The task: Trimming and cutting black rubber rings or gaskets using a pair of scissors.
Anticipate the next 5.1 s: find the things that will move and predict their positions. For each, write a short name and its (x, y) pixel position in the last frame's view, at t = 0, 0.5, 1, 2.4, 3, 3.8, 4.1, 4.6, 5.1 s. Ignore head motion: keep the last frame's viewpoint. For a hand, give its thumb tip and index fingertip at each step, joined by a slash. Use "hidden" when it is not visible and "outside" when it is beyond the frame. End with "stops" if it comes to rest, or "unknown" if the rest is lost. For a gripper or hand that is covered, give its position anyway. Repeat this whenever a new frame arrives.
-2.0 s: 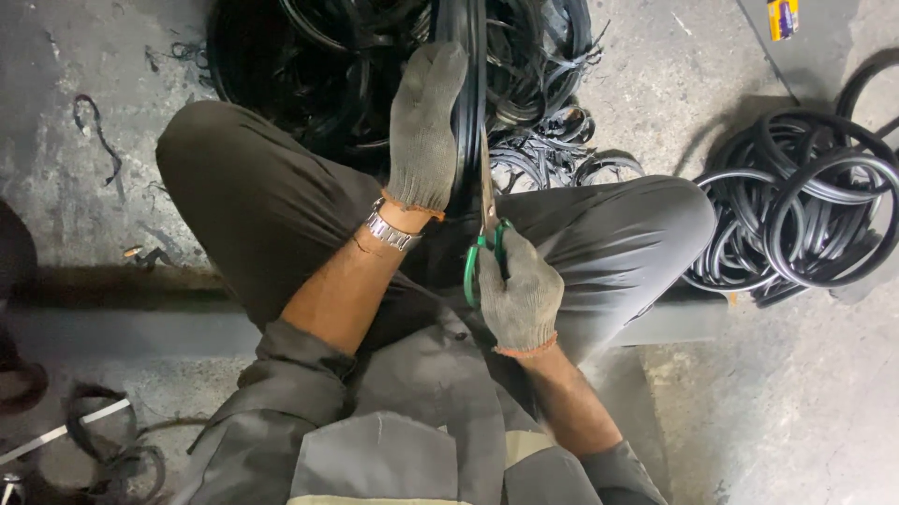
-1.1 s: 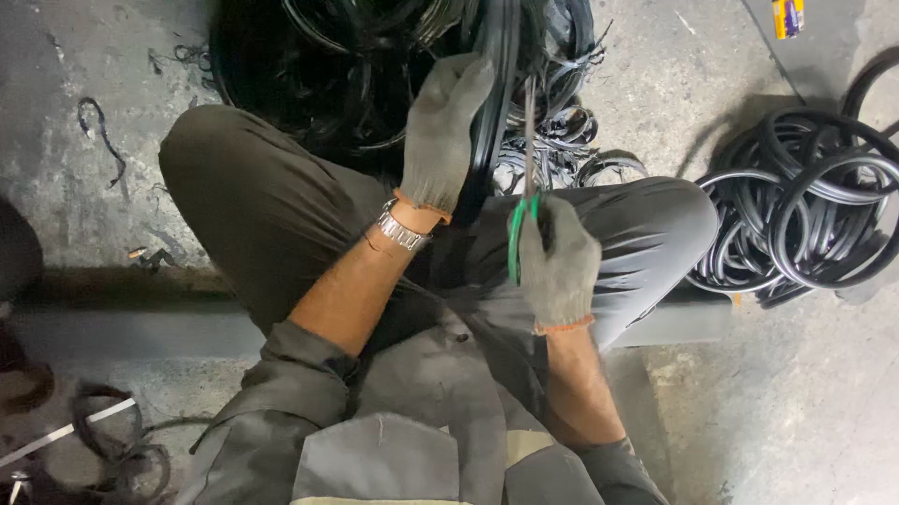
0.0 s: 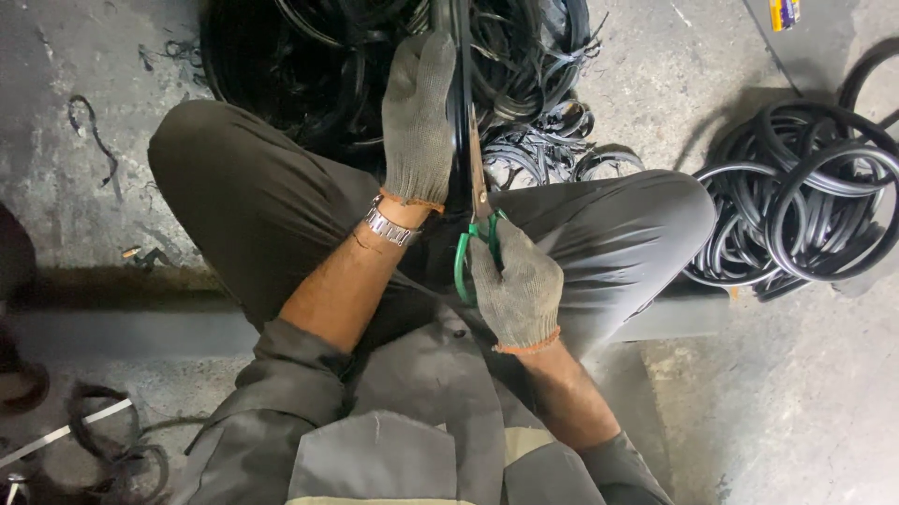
green-handled scissors: (479, 210) (498, 160) (521, 181) (492, 147) (502, 194) (473, 199) (480, 178) (544, 130) (485, 219)
wide black rubber ring: (461, 84) (475, 80) (470, 85) (468, 74) (473, 84) (453, 83) (458, 76) (495, 71) (463, 83)
left hand: (448, 59)/(455, 53) (465, 66)/(472, 57) (461, 60)/(461, 36) (460, 64)/(462, 60) (461, 62)/(467, 50) (434, 41)/(445, 47) (441, 49)/(449, 53) (482, 85)/(487, 78) (452, 57)/(461, 56)
right hand: (476, 240)/(487, 222) (498, 190)/(504, 183) (523, 207)/(521, 195) (495, 178)/(501, 166) (504, 218)/(507, 206) (470, 228)/(482, 214) (478, 208)/(488, 198) (537, 159)/(537, 156) (490, 243)/(499, 225)

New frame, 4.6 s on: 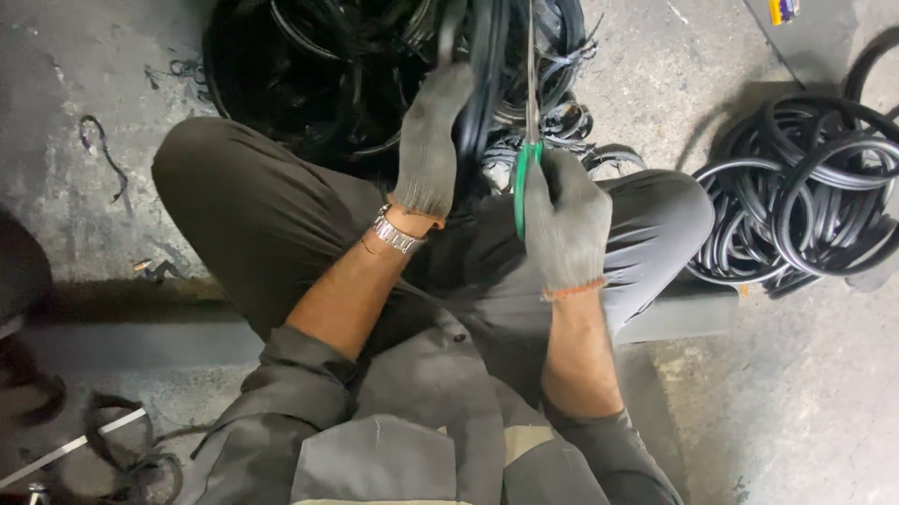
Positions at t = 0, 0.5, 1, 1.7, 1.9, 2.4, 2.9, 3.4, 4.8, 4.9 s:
green-handled scissors: (532, 133) (477, 222) (470, 209) (520, 127) (544, 121) (528, 200) (472, 235) (472, 218) (483, 216) (477, 221)
wide black rubber ring: (482, 77) (451, 90) (450, 90) (487, 72) (500, 71) (474, 93) (433, 101) (438, 98) (455, 94) (452, 95)
left hand: (469, 91)/(474, 84) (438, 66)/(448, 63) (440, 69)/(444, 67) (474, 112)/(475, 100) (481, 130)/(483, 110) (460, 69)/(472, 55) (402, 41)/(432, 37) (428, 51)/(434, 36) (440, 63)/(444, 36) (446, 75)/(445, 42)
right hand: (526, 162)/(527, 158) (485, 246)/(493, 228) (471, 239)/(479, 224) (509, 160)/(510, 159) (499, 162)/(518, 144) (497, 234)/(505, 216) (460, 267)/(478, 244) (459, 251)/(478, 229) (488, 238)/(496, 222) (479, 252)/(489, 233)

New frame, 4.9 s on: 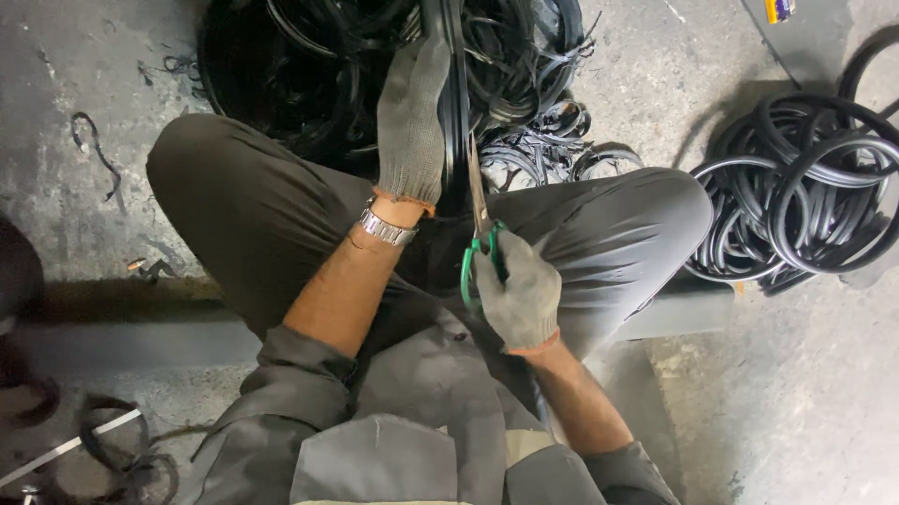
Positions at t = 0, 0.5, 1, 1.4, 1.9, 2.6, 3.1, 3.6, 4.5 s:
green-handled scissors: (480, 222) (479, 201) (529, 172) (539, 168) (544, 89) (506, 70) (506, 70) (506, 70) hidden
wide black rubber ring: (455, 95) (452, 90) (474, 78) (463, 78) (405, 66) (482, 72) (511, 39) (532, 66) (616, 44)
left hand: (449, 75)/(448, 42) (453, 77)/(454, 53) (463, 72)/(470, 51) (450, 95)/(464, 76) (343, 34)/(373, 20) (369, 32)/(419, 33) (405, 29)/(390, 9) (347, 49)/(368, 57) (607, 97)/(571, 61)
right hand: (481, 253)/(491, 233) (475, 234)/(486, 221) (527, 196)/(527, 185) (515, 195)/(519, 185) (531, 129)/(558, 119) (581, 74)/(574, 72) (584, 110)/(582, 92) (766, 128)/(691, 184) (613, 58)/(616, 60)

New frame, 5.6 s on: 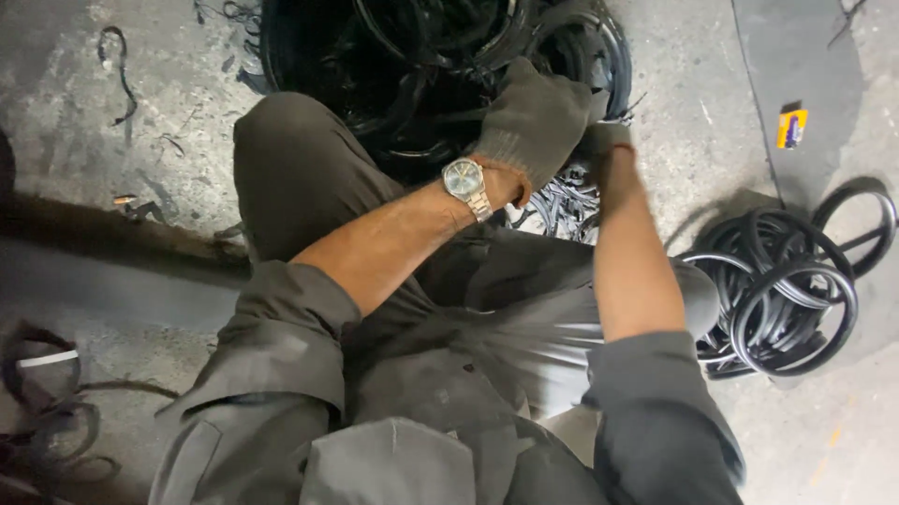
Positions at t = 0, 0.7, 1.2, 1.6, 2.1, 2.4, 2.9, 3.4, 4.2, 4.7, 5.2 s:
green-handled scissors: hidden (490, 289) (577, 265) (578, 272) (559, 276) (553, 264) (585, 256) (615, 255) (555, 274) (579, 261) (627, 244)
wide black rubber ring: (579, 77) (550, 80) (546, 99) (574, 138) (544, 150) (537, 146) (548, 146) (547, 147) (525, 140) (543, 142) (565, 148)
left hand: (565, 127)/(574, 105) (568, 72)/(540, 56) (569, 37)/(559, 61) (569, 87)/(603, 99) (539, 88)/(574, 98) (519, 93)/(554, 108) (531, 116)/(538, 89) (542, 126)/(571, 119) (507, 86)/(532, 97) (530, 110)/(546, 102) (564, 131)/(578, 130)
right hand: (602, 99)/(601, 102) (471, 309)/(490, 284) (560, 275)/(534, 262) (549, 287)/(566, 269) (516, 292)/(553, 277) (510, 283)/(554, 269) (532, 276)/(569, 269) (573, 273)/(596, 258) (508, 295)/(549, 278) (527, 283)/(567, 272) (577, 266)/(607, 263)

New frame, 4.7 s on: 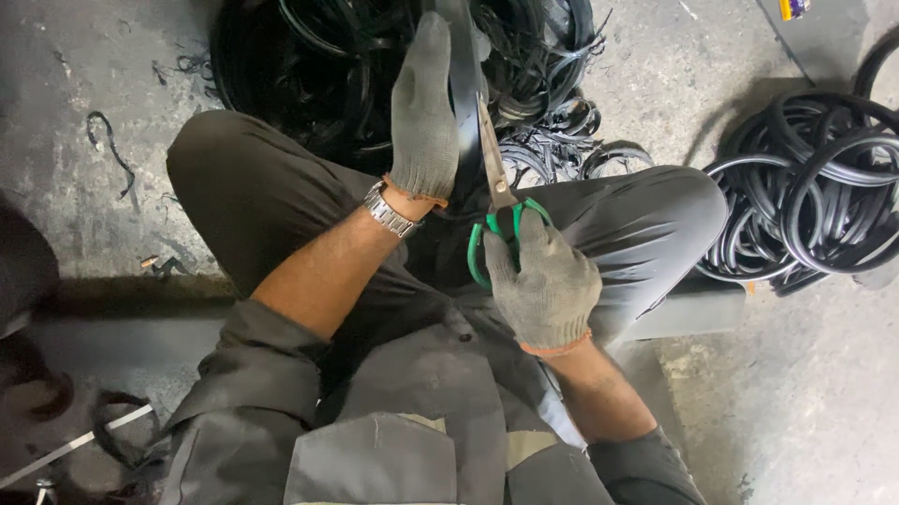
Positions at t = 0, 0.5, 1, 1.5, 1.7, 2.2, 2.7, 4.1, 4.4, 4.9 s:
green-handled scissors: (500, 192) (519, 154) (539, 117) (516, 183) (495, 217) (482, 201) (469, 188) (508, 131) (559, 61) (464, 158)
wide black rubber ring: (465, 87) (480, 84) (497, 75) (453, 86) (444, 87) (437, 82) (423, 77) (460, 85) (492, 85) (449, 80)
left hand: (437, 57)/(456, 45) (466, 65)/(491, 62) (487, 85)/(511, 80) (415, 22)/(470, 29) (398, 17)/(450, 23) (386, 40)/(433, 26) (377, 18)/(424, 22) (438, 46)/(458, 17) (485, 79)/(493, 63) (430, 25)/(489, 44)
right hand: (486, 235)/(522, 212) (508, 199)/(541, 188) (506, 178)/(529, 150) (496, 219)/(510, 199) (496, 242)/(515, 221) (471, 238)/(507, 217) (460, 229)/(493, 210) (500, 168)/(520, 178) (558, 97)/(569, 108) (453, 205)/(479, 166)

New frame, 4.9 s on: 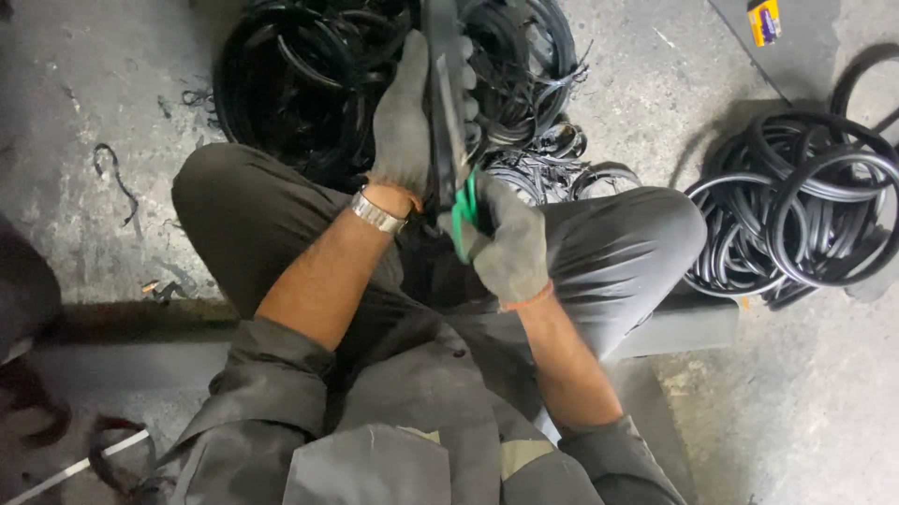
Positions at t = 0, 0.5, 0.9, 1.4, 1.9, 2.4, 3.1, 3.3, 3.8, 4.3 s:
green-handled scissors: (459, 171) (475, 216) (463, 224) (466, 209) (463, 194) (462, 161) (482, 119) (454, 178) (475, 204) (466, 206)
wide black rubber ring: (442, 98) (425, 100) (411, 101) (420, 102) (419, 100) (429, 97) (457, 91) (431, 100) stops
left hand: (424, 49)/(479, 65) (386, 40)/(415, 27) (358, 52)/(401, 49) (374, 46)/(422, 42) (382, 59)/(411, 37) (397, 55)/(423, 49) (427, 70)/(454, 58) (404, 32)/(459, 48) (394, 49)/(426, 33) (384, 42)/(420, 35)
right hand: (449, 215)/(474, 179) (474, 252)/(496, 228) (459, 259)/(485, 232) (458, 246)/(488, 222) (455, 234)/(483, 219) (452, 204)/(485, 194) (457, 179)/(479, 146) (443, 218)/(460, 187) (480, 233)/(490, 212) (461, 242)/(489, 217)

